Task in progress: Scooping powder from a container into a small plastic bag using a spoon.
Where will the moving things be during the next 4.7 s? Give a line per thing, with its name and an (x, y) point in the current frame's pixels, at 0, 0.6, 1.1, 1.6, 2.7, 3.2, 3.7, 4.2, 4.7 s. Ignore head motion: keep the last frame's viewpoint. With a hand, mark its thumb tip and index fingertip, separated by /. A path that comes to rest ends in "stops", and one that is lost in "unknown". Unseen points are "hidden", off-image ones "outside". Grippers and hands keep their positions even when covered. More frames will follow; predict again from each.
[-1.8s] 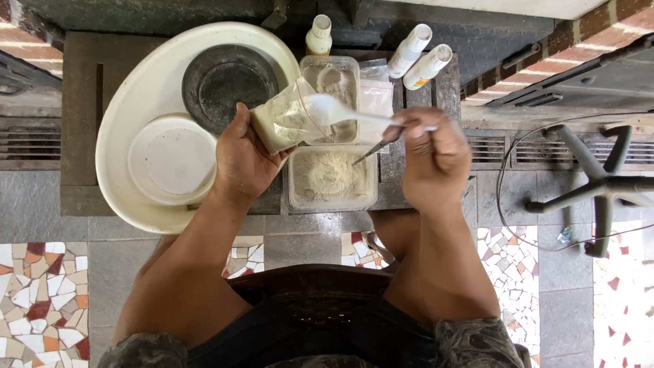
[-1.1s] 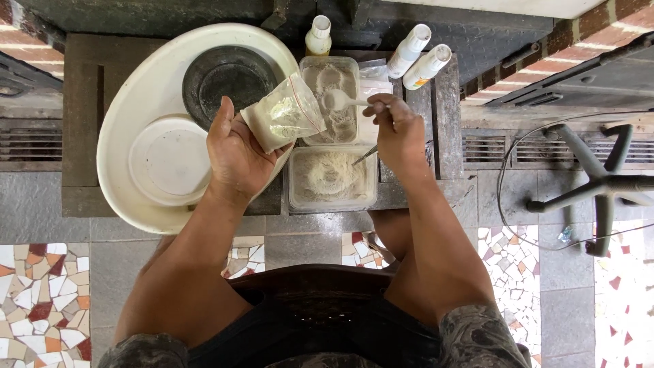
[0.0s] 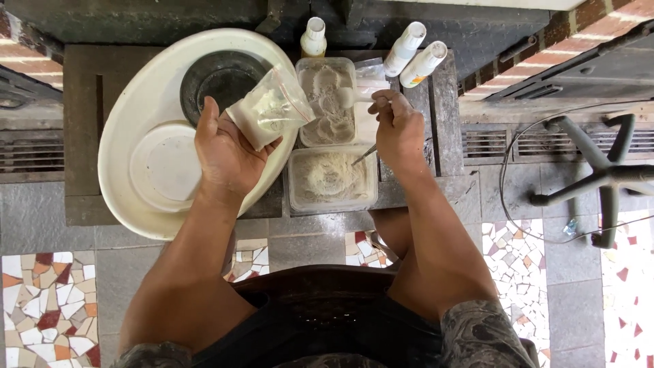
small clear zip bag of powder: (269, 108) (279, 119) (282, 123) (282, 121) (283, 120) (283, 120) (286, 123) (283, 120) (280, 118)
white plastic spoon: (366, 99) (386, 96) (363, 111) (368, 107) (367, 98) (388, 99) (369, 112) (390, 95) (374, 96)
left hand: (204, 93)/(250, 96) (220, 105)/(259, 108) (223, 103)/(266, 110) (222, 100)/(268, 111) (222, 99)/(258, 113) (225, 98)/(265, 112) (228, 100)/(270, 116) (221, 98)/(267, 111) (216, 96)/(261, 111)
right hand: (384, 101)/(372, 99) (449, 91)/(423, 96) (408, 104)/(385, 115) (428, 118)/(401, 118) (391, 102)/(377, 99) (451, 90)/(425, 96) (412, 105)/(392, 116) (447, 97)/(422, 100) (396, 98)/(383, 97)

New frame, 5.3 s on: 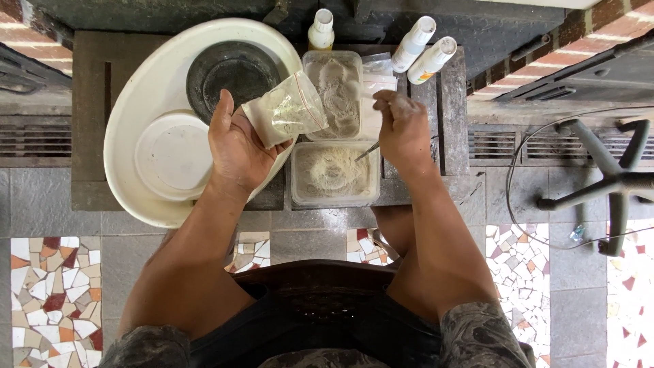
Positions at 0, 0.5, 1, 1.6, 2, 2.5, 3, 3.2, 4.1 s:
small clear zip bag of powder: (285, 110) (285, 111) (285, 111) (286, 112) (289, 116) (291, 118) (283, 109) (283, 108) (271, 102)
white plastic spoon: (370, 97) (371, 96) (369, 96) (387, 95) (374, 105) (353, 122) (383, 90) (367, 98) (352, 98)
left hand: (222, 86)/(264, 103) (222, 86)/(264, 103) (223, 87)/(262, 103) (226, 88)/(268, 104) (229, 92)/(273, 107) (232, 95)/(277, 109) (218, 89)/(268, 101) (219, 88)/(267, 102) (202, 83)/(250, 95)
right hand: (386, 105)/(375, 109) (391, 99)/(378, 98) (392, 97)/(379, 97) (451, 91)/(425, 93) (422, 102)/(401, 108) (392, 129)/(372, 130) (423, 91)/(403, 97) (384, 103)/(372, 100) (370, 104)/(359, 99)

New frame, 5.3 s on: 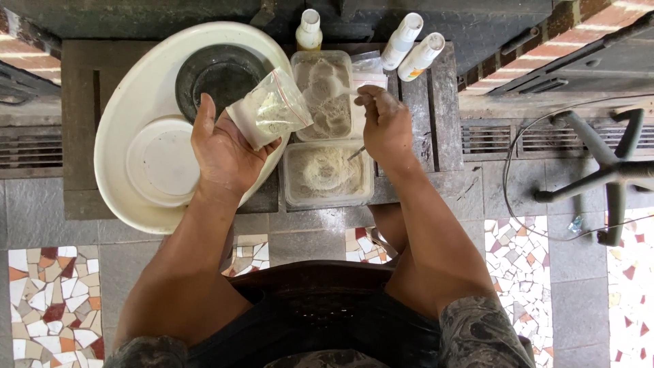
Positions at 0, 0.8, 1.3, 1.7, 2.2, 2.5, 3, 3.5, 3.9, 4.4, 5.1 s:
small clear zip bag of powder: (269, 109) (272, 113) (277, 115) (273, 113) (256, 102) (259, 103) (259, 103) (261, 103) (261, 101) (263, 104) (270, 110)
white plastic spoon: (350, 94) (371, 95) (345, 107) (354, 102) (360, 84) (348, 89) (355, 83) (357, 85) (352, 90) (365, 87) (363, 94)
left hand: (202, 93)/(245, 105) (207, 93)/(251, 104) (213, 93)/(258, 107) (207, 91)/(255, 105) (186, 90)/(231, 99) (188, 89)/(232, 101) (187, 91)/(230, 104) (189, 90)/(234, 102) (189, 91)/(232, 103) (191, 90)/(234, 104) (200, 91)/(248, 104)
right hand: (369, 97)/(359, 92) (428, 90)/(403, 95) (384, 105)/(369, 124) (406, 106)/(385, 110) (392, 92)/(377, 87) (371, 101)/(356, 97) (377, 99)/(363, 87) (373, 92)/(364, 86) (374, 96)/(363, 90) (389, 91)/(374, 86) (424, 89)/(400, 94)

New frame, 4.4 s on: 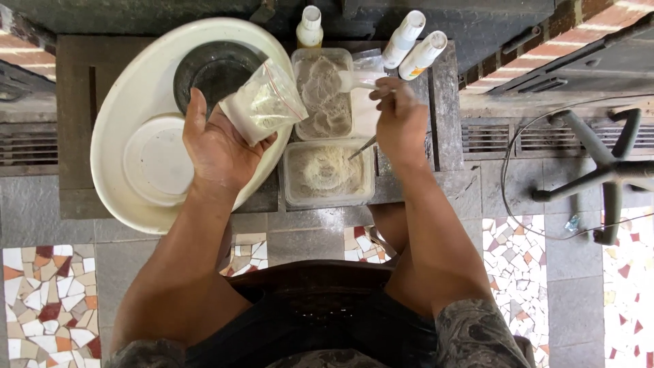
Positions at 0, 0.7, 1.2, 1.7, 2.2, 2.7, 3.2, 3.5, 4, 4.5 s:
small clear zip bag of powder: (264, 102) (270, 109) (272, 113) (263, 104) (265, 105) (267, 108) (271, 112) (276, 116) (277, 117) (264, 103)
white plastic spoon: (366, 86) (364, 94) (335, 111) (357, 95) (357, 91) (373, 83) (371, 96) (359, 103) (331, 115) (370, 92)
left hand: (190, 88)/(234, 103) (200, 89)/(248, 103) (205, 87)/(255, 104) (190, 86)/(236, 101) (192, 89)/(236, 106) (194, 91)/(238, 105) (202, 91)/(248, 105) (208, 93)/(258, 106) (210, 94)/(256, 109) (192, 92)/(242, 102)
right hand: (391, 90)/(375, 85) (428, 89)/(403, 94) (390, 115)/(365, 123) (384, 96)/(369, 93) (377, 97)/(362, 92) (403, 84)/(386, 81) (430, 91)/(406, 96) (406, 100)/(384, 106) (376, 127)/(355, 129) (439, 109)/(410, 103)

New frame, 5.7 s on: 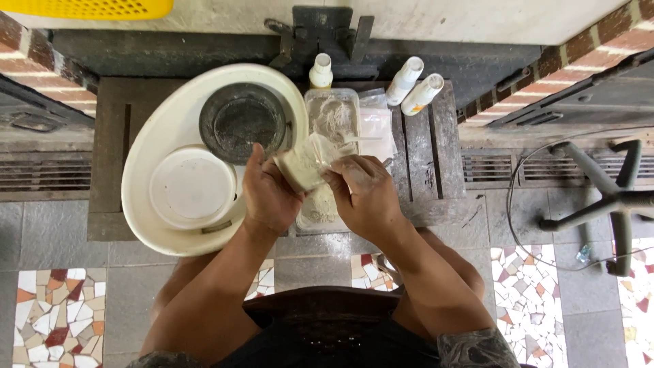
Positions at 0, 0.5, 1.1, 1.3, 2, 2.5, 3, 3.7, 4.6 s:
small clear zip bag of powder: (309, 163) (343, 147) (331, 163) (337, 171) (330, 176) (322, 177) (332, 177) (232, 94) (225, 85)
left hand: (254, 142)/(293, 157) (297, 154)/(306, 156) (315, 173)/(316, 161) (332, 195)/(334, 170) (331, 182)/(334, 168) (330, 180)/(327, 170) (320, 184)/(328, 182) (208, 90)/(224, 96) (205, 82)/(209, 78)
right hand: (323, 175)/(329, 169) (356, 155)/(357, 161) (359, 155)/(360, 163) (356, 160)/(356, 167) (344, 174)/(344, 173) (334, 177)/(341, 182) (338, 175)/(345, 179) (379, 147)/(377, 132) (376, 142)/(382, 123)

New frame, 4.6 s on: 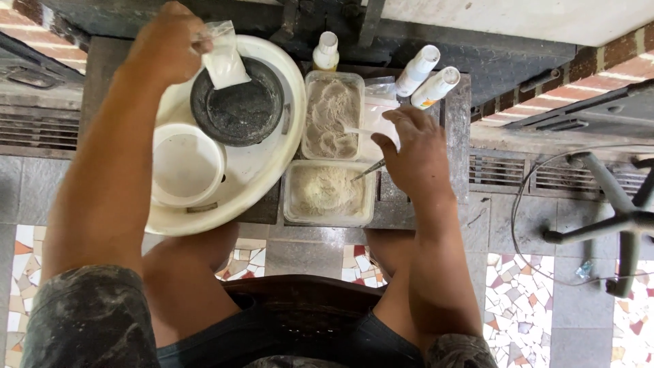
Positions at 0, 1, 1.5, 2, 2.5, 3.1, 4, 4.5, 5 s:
small clear zip bag of powder: (222, 56) (225, 54) (251, 74) (331, 141) (338, 145) (309, 145) (284, 129) (273, 121) (276, 120)
left hand: (200, 51)/(205, 47) (222, 41)/(210, 25) (224, 86)/(246, 77) (305, 150)/(325, 153) (292, 151)/(327, 167) (268, 130)/(306, 128) (240, 112)/(275, 117) (226, 107)/(263, 111) (231, 106)/(264, 111)
right hand: (376, 135)/(386, 115) (367, 135)/(371, 123) (358, 133)/(368, 107) (326, 183)/(336, 163) (333, 162)/(335, 165) (329, 162)/(336, 162) (368, 135)/(387, 117) (376, 122)/(369, 122) (366, 128)/(358, 122)

